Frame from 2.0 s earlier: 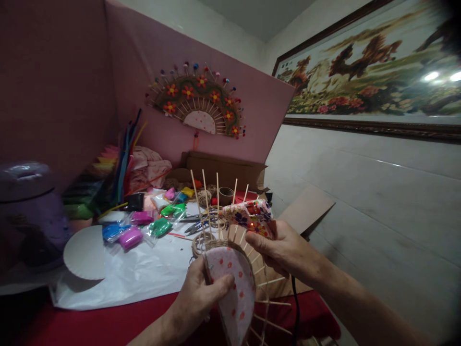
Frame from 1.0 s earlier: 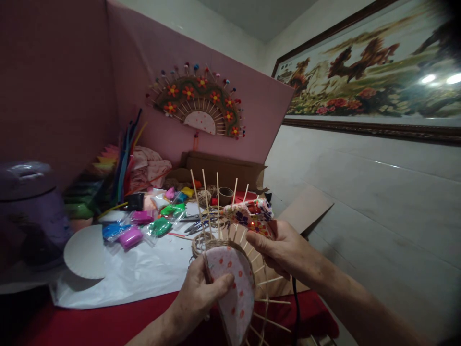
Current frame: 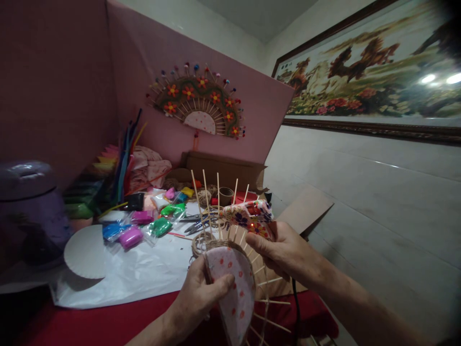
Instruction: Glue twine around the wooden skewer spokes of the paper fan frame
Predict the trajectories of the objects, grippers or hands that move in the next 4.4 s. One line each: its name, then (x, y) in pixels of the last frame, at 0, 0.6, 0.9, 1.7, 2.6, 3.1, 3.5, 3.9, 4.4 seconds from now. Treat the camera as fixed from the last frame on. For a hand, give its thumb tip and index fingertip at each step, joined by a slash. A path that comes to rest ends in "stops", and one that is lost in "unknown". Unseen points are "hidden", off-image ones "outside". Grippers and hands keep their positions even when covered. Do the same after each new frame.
paper fan frame with skewer spokes and twine: (234, 279) (234, 279) (234, 279) (233, 276) (221, 265) (226, 270) (229, 276) stops
floral patterned hot glue gun: (252, 214) (252, 215) (252, 214) (274, 207) (262, 234) (260, 242) stops
left hand: (235, 273)/(231, 263) (234, 273)/(231, 263) (234, 273)/(231, 262) (232, 270)/(229, 263) (215, 253)/(211, 250) (222, 261)/(218, 256) (227, 271)/(225, 263) stops
right hand: (243, 233)/(259, 248) (244, 229)/(264, 247) (243, 230)/(263, 249) (267, 223)/(263, 232) (267, 239)/(262, 230) (273, 208)/(271, 211) (222, 215)/(223, 217) stops

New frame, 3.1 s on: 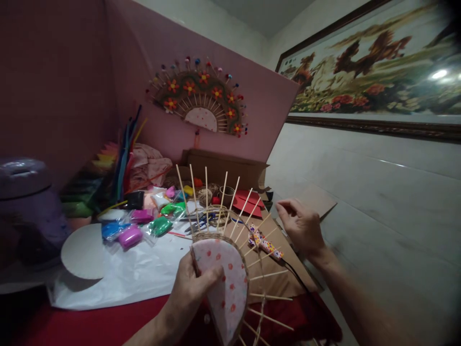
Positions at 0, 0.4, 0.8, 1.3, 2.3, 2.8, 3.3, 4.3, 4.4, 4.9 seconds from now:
paper fan frame with skewer spokes and twine: (227, 273) (230, 279) (230, 280) (231, 279) (233, 281) (235, 282) (234, 282) (235, 282) (235, 282) (232, 276)
left hand: (223, 263)/(219, 258) (228, 274)/(226, 265) (229, 276)/(228, 268) (229, 274)/(228, 266) (231, 278)/(232, 268) (233, 280)/(233, 269) (233, 282)/(233, 269) (233, 282)/(232, 270) (234, 281)/(233, 269) (231, 270)/(228, 260)
right hand: (276, 208)/(274, 211) (223, 216)/(224, 217) (222, 216)/(223, 220) (224, 216)/(223, 218) (225, 215)/(224, 219) (229, 214)/(224, 217) (227, 214)/(224, 217) (226, 213)/(222, 219) (230, 211)/(223, 218) (269, 217)/(269, 226)

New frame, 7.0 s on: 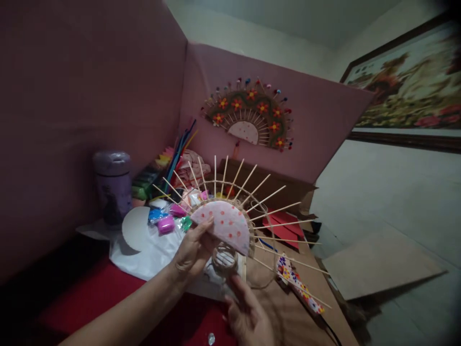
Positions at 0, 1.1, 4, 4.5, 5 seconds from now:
paper fan frame with skewer spokes and twine: (226, 218) (268, 205) (313, 219) (310, 213) (306, 215)
left hand: (215, 219)/(215, 213) (230, 195)/(228, 193) (284, 239)/(281, 243) (261, 215)/(260, 208) (252, 210)/(249, 206)
right hand: (234, 293)/(232, 266) (276, 223)/(271, 220) (309, 224)/(295, 219) (321, 230)/(313, 237) (314, 230)/(312, 239)

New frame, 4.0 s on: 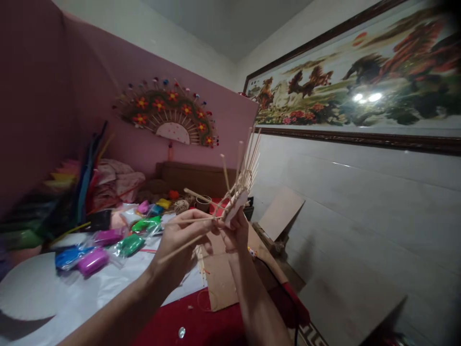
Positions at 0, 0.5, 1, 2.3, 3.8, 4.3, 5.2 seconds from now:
left hand: (217, 220)/(216, 224) (201, 210)/(200, 204) (194, 208)/(192, 206) (201, 224)/(199, 227) (183, 203)/(186, 209) (182, 203)/(186, 208) (187, 200)/(188, 204)
right hand: (238, 204)/(230, 204) (244, 205)/(241, 212) (240, 206)/(241, 213) (241, 209)/(241, 216) stops

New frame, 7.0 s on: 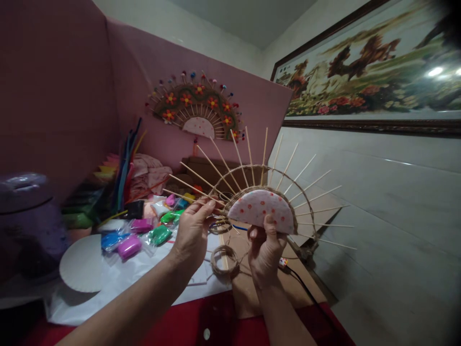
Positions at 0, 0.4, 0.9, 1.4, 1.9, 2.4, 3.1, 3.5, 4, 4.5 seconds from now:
paper fan frame with skewer spokes and twine: (261, 203) (247, 205) (215, 201) (214, 240) (216, 248) (213, 265) (228, 293) (231, 295) stops
floral patterned hot glue gun: (282, 261) (282, 261) (282, 261) (259, 244) (284, 229) (275, 226) (254, 221) (256, 221) stops
left hand: (219, 201)/(217, 202) (207, 195)/(208, 195) (182, 181)/(183, 179) (193, 182)/(196, 183) (200, 184)/(200, 187) (219, 195)/(216, 198) (234, 214)/(231, 221) (236, 216)/(231, 225) (236, 220)/(232, 226) (235, 221)/(232, 223)
right hand: (268, 215)/(270, 218) (254, 222)/(250, 228) outside (260, 257)/(258, 240) (285, 236)/(280, 234) unknown

